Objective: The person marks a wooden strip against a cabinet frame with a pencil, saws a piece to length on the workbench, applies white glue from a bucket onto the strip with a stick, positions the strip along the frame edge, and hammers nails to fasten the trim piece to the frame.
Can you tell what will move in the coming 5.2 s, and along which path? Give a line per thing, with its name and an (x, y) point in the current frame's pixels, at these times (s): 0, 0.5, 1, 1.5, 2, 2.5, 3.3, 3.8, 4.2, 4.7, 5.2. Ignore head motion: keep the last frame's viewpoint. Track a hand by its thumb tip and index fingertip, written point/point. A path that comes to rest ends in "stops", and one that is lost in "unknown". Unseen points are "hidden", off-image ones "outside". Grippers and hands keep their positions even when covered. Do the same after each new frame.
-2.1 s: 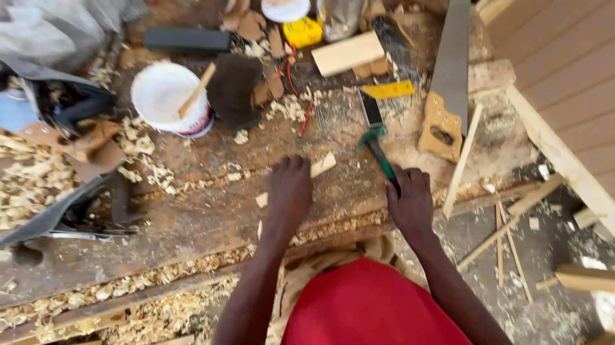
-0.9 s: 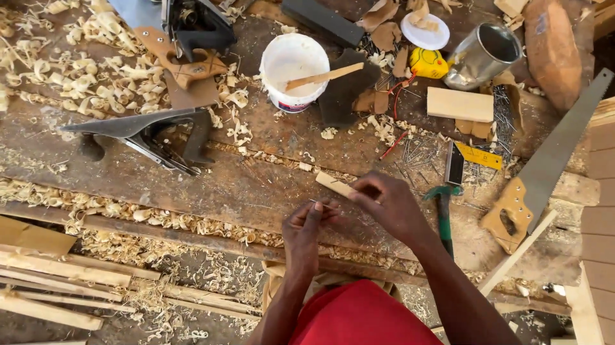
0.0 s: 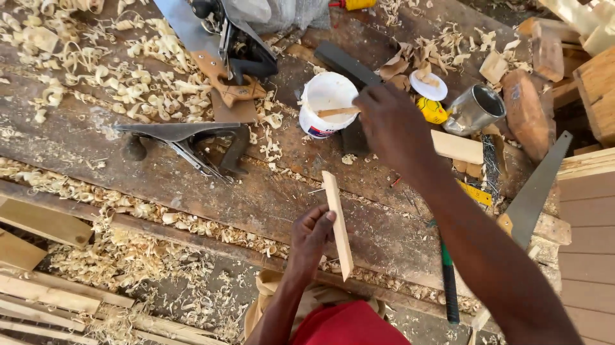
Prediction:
short mitred wooden strip with nails: (337, 225) (313, 225) (307, 224) (318, 216) (302, 231) (310, 223) (300, 229) (311, 205) (328, 217) (342, 227) (351, 236)
thin wooden glue stick: (346, 111) (333, 110) (353, 108) (357, 100) (343, 104) (354, 103) (351, 118) (359, 143) (358, 181) (368, 197) (375, 198)
left hand: (333, 216)/(339, 211) (305, 215)/(318, 204) (299, 215)/(307, 199) (311, 206)/(316, 193) (295, 221)/(300, 207) (303, 214)/(306, 200) (294, 221)/(297, 205) (301, 196)/(308, 182) (319, 207)/(327, 190) (335, 216)/(343, 200) (348, 228)/(351, 208)
right hand: (363, 116)/(356, 109) (361, 115)/(350, 111) (368, 108)/(375, 107) (384, 105)/(379, 104) (357, 100)/(351, 100) (379, 105)/(367, 96) (375, 123)/(366, 117) (393, 166)/(383, 151) (395, 205)/(388, 192) (408, 216)/(398, 206) (415, 224)/(408, 209)

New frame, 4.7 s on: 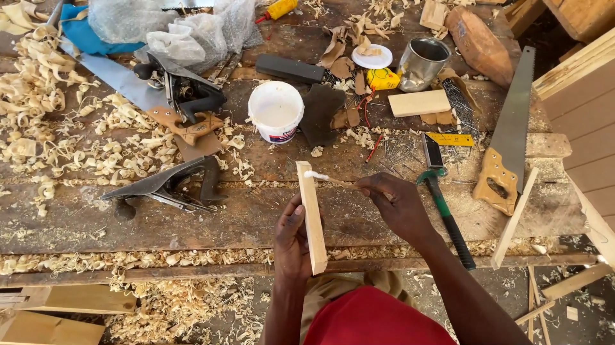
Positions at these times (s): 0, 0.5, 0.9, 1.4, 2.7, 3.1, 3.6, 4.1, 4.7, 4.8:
short mitred wooden strip with nails: (311, 218) (319, 223) (323, 226) (325, 227) (316, 222) (313, 219) (304, 216) (303, 215) (309, 219) (317, 223)
thin wooden glue stick: (340, 182) (348, 181) (355, 183) (359, 180) (352, 213) (345, 219) (347, 238) (340, 246) (351, 242) (349, 214)
left hand: (299, 210)/(306, 193) (310, 217)/(314, 198) (316, 220)/(320, 200) (318, 221)/(322, 201) (306, 215)/(314, 198) (302, 213)/(310, 198) (292, 210)/(298, 196) (292, 210)/(297, 196) (298, 211)/(305, 199) (305, 214)/(313, 202)
right hand: (368, 187)/(355, 182) (374, 193)/(364, 181) (377, 189)/(368, 180) (381, 189)/(373, 178) (379, 212)/(365, 204) (373, 220)/(362, 213) (378, 237)/(364, 232) (366, 244)/(352, 239) (379, 245)/(362, 238) (378, 221)/(362, 214)

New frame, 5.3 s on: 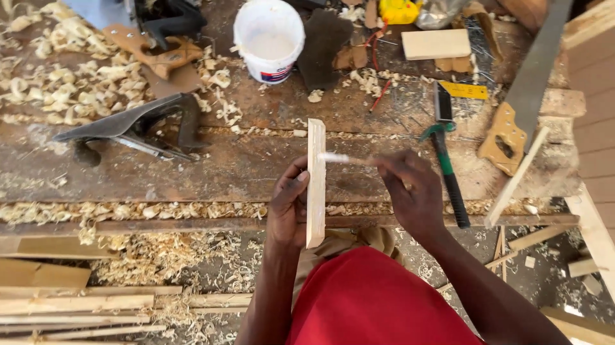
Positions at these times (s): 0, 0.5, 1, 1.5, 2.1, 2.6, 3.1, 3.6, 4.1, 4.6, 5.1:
short mitred wooden strip with nails: (316, 183) (321, 185) (305, 173) (299, 164) (286, 169) (275, 184) (281, 164) (277, 172) (283, 167) (278, 165) (275, 149)
thin wooden glue stick: (354, 161) (353, 182) (341, 212) (344, 201) (332, 68) (271, 48) (296, 22) (286, 44) (277, 49) (303, 36) (329, 167)
left hand: (305, 175)/(315, 161) (309, 177)/(321, 161) (293, 164)/(301, 151) (287, 162)/(290, 149) (272, 164)/(278, 158) (259, 179)/(269, 173) (266, 159)/(276, 154) (262, 167)/(270, 156) (263, 164)/(271, 154) (262, 161)/(270, 154) (261, 144)/(269, 143)
right hand: (383, 168)/(370, 161) (385, 186)/(372, 180) (373, 218)/(359, 208) (372, 206)/(359, 199) (380, 80)/(360, 68) (284, 39)/(270, 40) (316, 10)/(296, 13) (297, 28)/(285, 35) (294, 36)/(278, 44) (327, 31)/(315, 25) (348, 171)/(342, 167)

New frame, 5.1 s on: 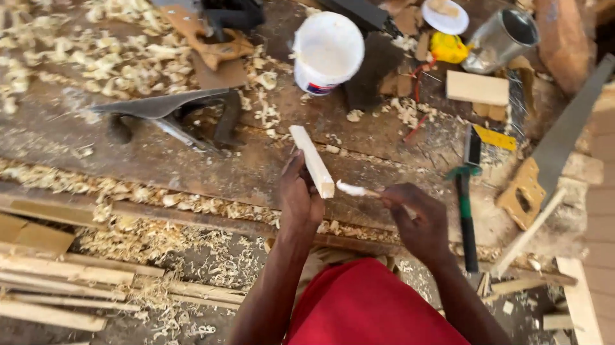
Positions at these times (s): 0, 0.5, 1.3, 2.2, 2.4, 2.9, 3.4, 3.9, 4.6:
short mitred wooden strip with nails: (312, 161) (331, 162) (324, 160) (361, 182) (360, 183) (356, 181) (364, 189) (367, 197) (367, 197)
thin wooden glue stick: (367, 193) (383, 200) (375, 205) (397, 169) (392, 177) (383, 211) (392, 196) (414, 167) (396, 201)
left hand: (300, 154)/(307, 154) (320, 154)/(327, 157) (312, 155)/(315, 152) (358, 168)/(367, 160) (355, 171)/(365, 161) (346, 169)/(355, 160) (359, 176)/(369, 165) (363, 184)/(373, 174) (366, 185)/(377, 176)
right hand: (385, 200)/(381, 196) (412, 206)/(403, 202) (396, 210)/(390, 203) (415, 188)/(412, 174) (415, 198)/(409, 184) (414, 221)/(403, 209) (413, 210)/(406, 199) (437, 183)/(431, 171) (421, 205)/(415, 193)

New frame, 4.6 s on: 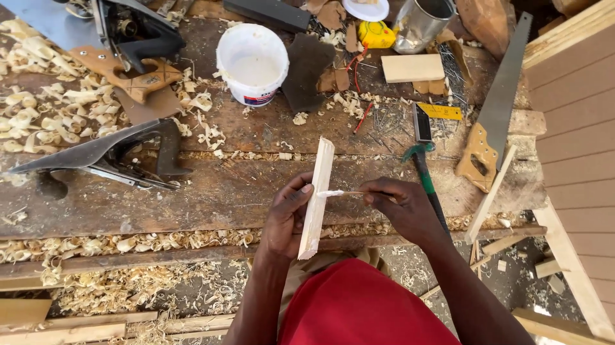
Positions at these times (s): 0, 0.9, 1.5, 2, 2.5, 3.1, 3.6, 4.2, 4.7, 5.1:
short mitred wooden strip with nails: (317, 197) (305, 187) (289, 207) (349, 197) (502, 263) outside outside outside outside outside
green and black claw hammer: (429, 188) (429, 188) (429, 188) (443, 185) (613, 259) outside outside outside outside outside
thin wooden glue stick: (352, 194) (337, 212) (263, 59) (313, 65) hidden hidden hidden hidden hidden hidden
left hand: (312, 186)/(324, 174) (296, 175)/(305, 164) (280, 202)/(282, 182) (351, 196)/(345, 191) (502, 260)/(495, 261) outside outside outside outside outside
right hand: (372, 193)/(364, 182) (357, 221)/(345, 215) (274, 47)/(268, 18) (421, 196)/(419, 194) (556, 260)/(551, 259) outside outside outside outside outside

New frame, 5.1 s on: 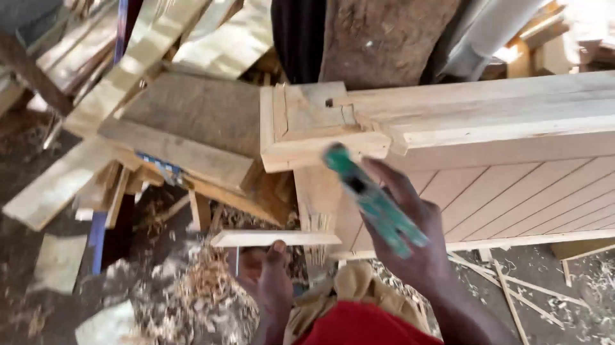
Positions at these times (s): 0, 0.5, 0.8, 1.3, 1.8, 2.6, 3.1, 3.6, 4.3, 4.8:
short mitred wooden strip with nails: (275, 239) (260, 219) (296, 191) (306, 180) (322, 180) (331, 169) (333, 157) (335, 154) (327, 157) (332, 162)
green and black claw hammer: (377, 206) (425, 172) (414, 255) (386, 273) (423, 258) (448, 239) (453, 189) (449, 186) (450, 198) (463, 200)
left hand: (280, 248)/(270, 261) (256, 223)/(242, 220) (291, 194)/(277, 181) (292, 183)/(294, 181) (281, 205)/(269, 206) (265, 187)/(257, 166) (266, 180)/(256, 163) (269, 178)/(257, 161) (251, 166)/(246, 151) (264, 170)/(260, 156)
right hand: (359, 208)/(372, 164) (370, 179)/(374, 179) (348, 231)/(361, 217) (352, 207)/(358, 192) (384, 196)/(386, 185) (408, 189)/(439, 173) (405, 156)/(412, 143) (402, 150)/(412, 142) (401, 156)/(410, 165) (397, 163)/(400, 161)

